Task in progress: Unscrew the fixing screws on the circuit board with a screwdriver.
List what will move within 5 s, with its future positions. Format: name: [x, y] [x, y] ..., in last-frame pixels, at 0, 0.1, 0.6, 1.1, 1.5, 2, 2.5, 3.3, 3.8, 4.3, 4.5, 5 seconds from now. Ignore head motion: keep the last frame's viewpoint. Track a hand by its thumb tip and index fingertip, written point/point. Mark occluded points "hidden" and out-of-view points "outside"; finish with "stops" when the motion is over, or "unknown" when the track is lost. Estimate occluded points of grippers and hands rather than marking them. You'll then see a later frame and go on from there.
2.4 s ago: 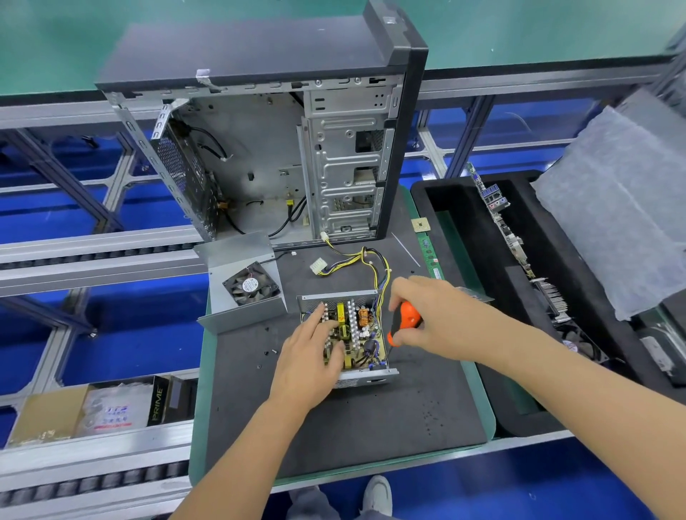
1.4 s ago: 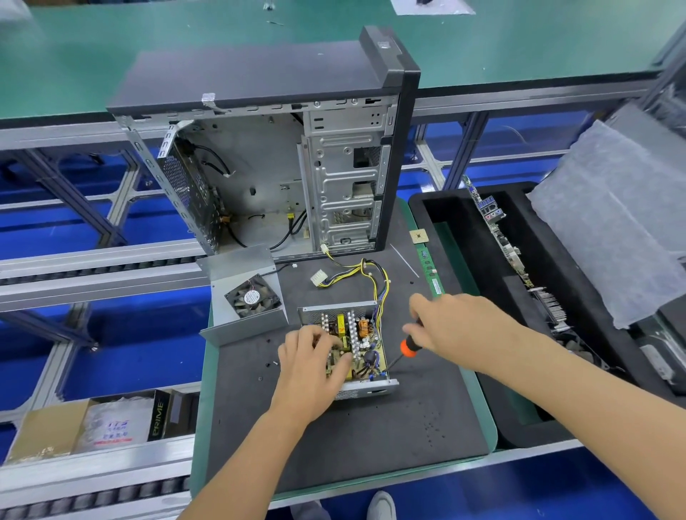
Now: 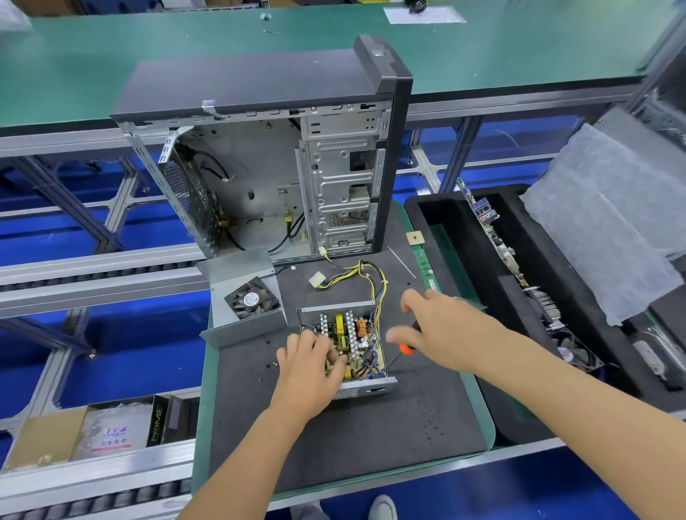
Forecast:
right hand: [394, 335]/[409, 312] [418, 325]/[403, 305] [394, 334]/[395, 314] [384, 348]/[386, 319] [385, 336]/[396, 312] [396, 325]/[404, 312] [404, 332]/[388, 310] [385, 345]/[409, 318] [388, 332]/[409, 309] [390, 348]/[381, 321] [402, 328]/[391, 310] [397, 343]/[400, 313]

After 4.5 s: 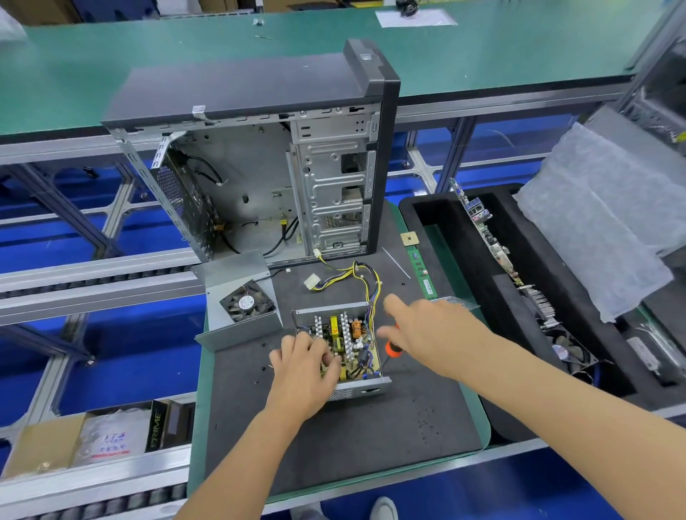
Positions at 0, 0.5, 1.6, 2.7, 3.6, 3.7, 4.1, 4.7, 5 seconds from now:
orange and black screwdriver: [394, 347] [402, 336] [430, 325] [422, 342] [423, 342] [422, 343] [401, 347] [396, 344] [396, 342]
left hand: [333, 355]/[323, 366] [333, 355]/[323, 366] [345, 354]/[336, 351] [373, 351]/[383, 361] [373, 351]/[380, 362] [373, 351]/[381, 364] [372, 347]/[384, 355] [346, 343]/[345, 330] [346, 345]/[345, 329]
right hand: [394, 328]/[383, 310] [390, 343]/[392, 313] [433, 302]/[447, 304] [422, 319]/[435, 321] [424, 320]/[437, 322] [423, 319]/[435, 320] [378, 322]/[410, 312] [373, 328]/[398, 307] [384, 331]/[395, 306]

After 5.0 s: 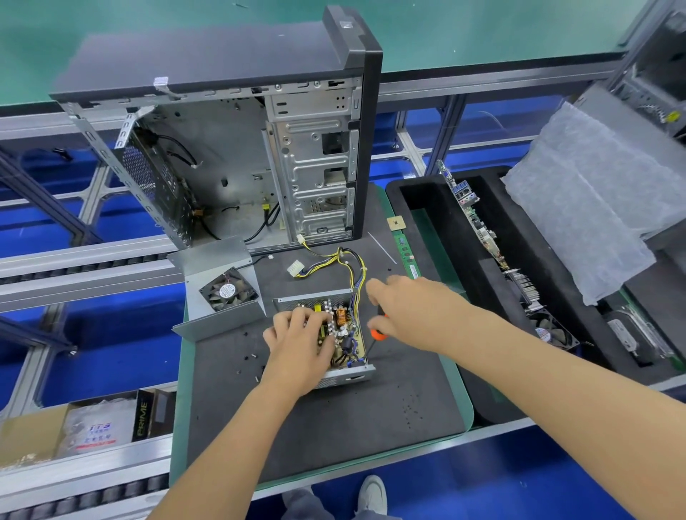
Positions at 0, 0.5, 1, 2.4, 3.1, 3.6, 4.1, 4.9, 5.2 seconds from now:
orange and black screwdriver: [379, 330] [383, 318] [380, 324] [385, 298] [315, 337] [280, 350] [266, 348] [255, 344] [269, 343]
left hand: [330, 333]/[329, 317] [329, 334]/[329, 317] [331, 334]/[329, 318] [251, 344]/[254, 331] [264, 371]/[264, 361] [279, 374]/[285, 367] [277, 384]/[280, 377] [282, 380]/[283, 379] [284, 384]/[283, 377]
right hand: [367, 319]/[379, 293] [357, 331]/[381, 298] [379, 317]/[374, 295] [395, 285]/[401, 282] [312, 335]/[318, 322] [271, 348]/[276, 332] [255, 350]/[262, 325] [235, 364]/[260, 325] [242, 333]/[272, 301]

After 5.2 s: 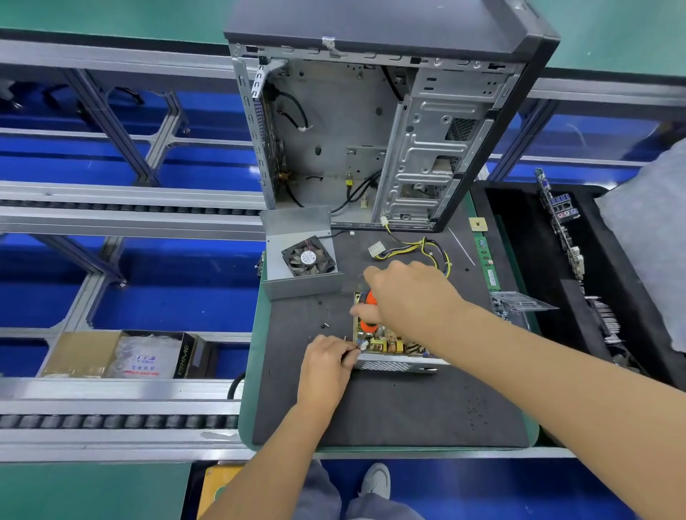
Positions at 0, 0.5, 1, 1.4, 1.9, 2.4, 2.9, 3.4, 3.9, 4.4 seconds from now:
orange and black screwdriver: [369, 317] [362, 323] [353, 306] [353, 311] [367, 313] [380, 318] [377, 317] [375, 314] [380, 308] [383, 306]
right hand: [347, 302]/[375, 277] [348, 320]/[361, 294] [336, 325]/[359, 298] [354, 326]/[353, 308] [340, 310]/[386, 295] [387, 323]/[366, 312] [376, 325]/[369, 304] [378, 320]/[370, 300] [371, 311]/[378, 287] [360, 327]/[379, 295]

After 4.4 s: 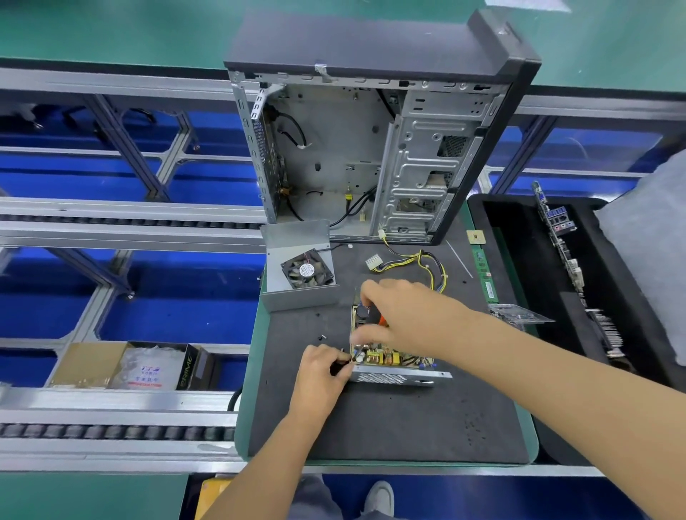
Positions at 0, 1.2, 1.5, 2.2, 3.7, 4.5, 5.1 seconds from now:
orange and black screwdriver: [375, 317] [371, 323] [367, 333] [367, 334] [371, 333] [376, 333] [372, 328]
left hand: [352, 363]/[348, 356] [351, 362]/[346, 356] [350, 363]/[347, 356] [348, 367]/[350, 353] [303, 349]/[305, 353] [306, 354]/[301, 346] [309, 353]/[304, 353]
right hand: [352, 338]/[372, 307] [353, 337]/[370, 298] [363, 334]/[357, 311] [356, 324]/[367, 302] [349, 319]/[375, 298] [357, 320]/[381, 298] [356, 338]/[374, 308]

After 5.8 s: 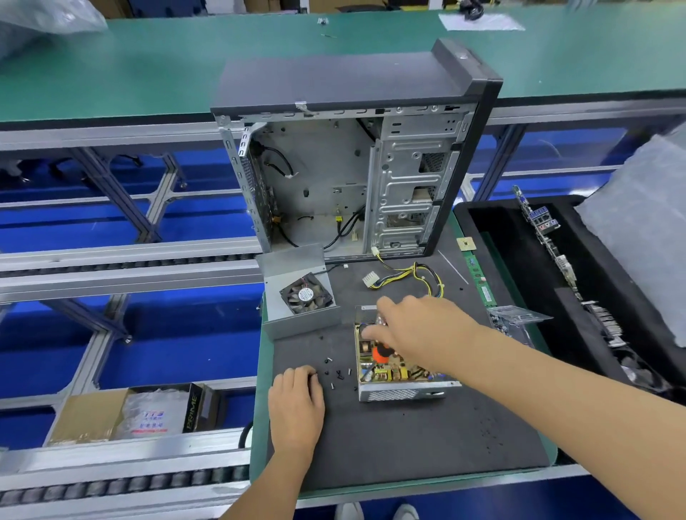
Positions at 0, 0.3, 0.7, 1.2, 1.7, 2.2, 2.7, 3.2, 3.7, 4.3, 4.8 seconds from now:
orange and black screwdriver: [382, 351] [378, 351] [396, 337] [390, 346] [369, 356] [375, 361] stops
left hand: [313, 383]/[313, 380] [316, 383]/[316, 380] [348, 383]/[347, 376] [358, 387]/[359, 378] [354, 385]/[359, 376] [355, 382]/[360, 375] [360, 379]/[364, 373] [360, 379]/[362, 369] [359, 380]/[363, 373] [359, 374]/[360, 367] [355, 391]/[356, 383]
right hand: [367, 326]/[384, 315] [365, 356]/[384, 329] [387, 333]/[403, 317] [382, 343]/[400, 328] [366, 351]/[362, 331] [362, 375]/[373, 345] [370, 356]/[373, 333] [363, 357]/[383, 331] [366, 353]/[373, 333] [376, 348]/[371, 334] [364, 346]/[380, 334]

